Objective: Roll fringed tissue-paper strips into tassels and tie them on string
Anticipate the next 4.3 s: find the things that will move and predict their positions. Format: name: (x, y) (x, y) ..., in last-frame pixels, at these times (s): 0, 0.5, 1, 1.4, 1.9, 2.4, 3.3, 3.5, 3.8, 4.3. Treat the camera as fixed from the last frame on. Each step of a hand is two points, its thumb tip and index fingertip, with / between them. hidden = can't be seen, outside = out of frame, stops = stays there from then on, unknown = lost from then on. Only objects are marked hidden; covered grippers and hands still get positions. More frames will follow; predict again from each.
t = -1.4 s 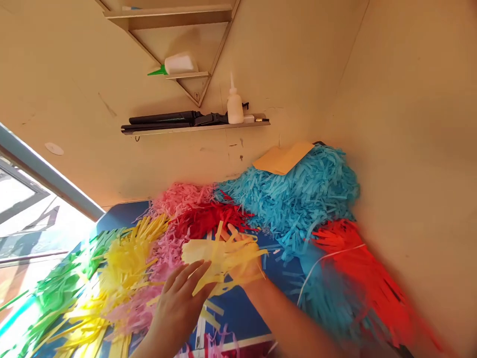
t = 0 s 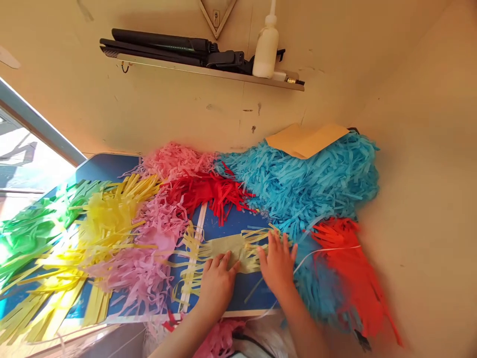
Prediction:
left hand: (230, 269)/(239, 262) (205, 263)/(213, 262) (221, 259)/(220, 263) (221, 249)/(217, 256) (220, 249)/(216, 254) (226, 268)/(230, 260) (226, 245)/(220, 251) (226, 245)/(219, 252) (225, 245)/(220, 248) (230, 258)/(229, 252)
right hand: (257, 249)/(260, 235) (249, 265)/(243, 269) (250, 254)/(250, 260) (251, 252)/(252, 257) (252, 250)/(254, 256) (250, 266)/(240, 260) (248, 246)/(251, 253) (248, 244)/(251, 251) (247, 244)/(251, 249) (240, 253)/(239, 255)

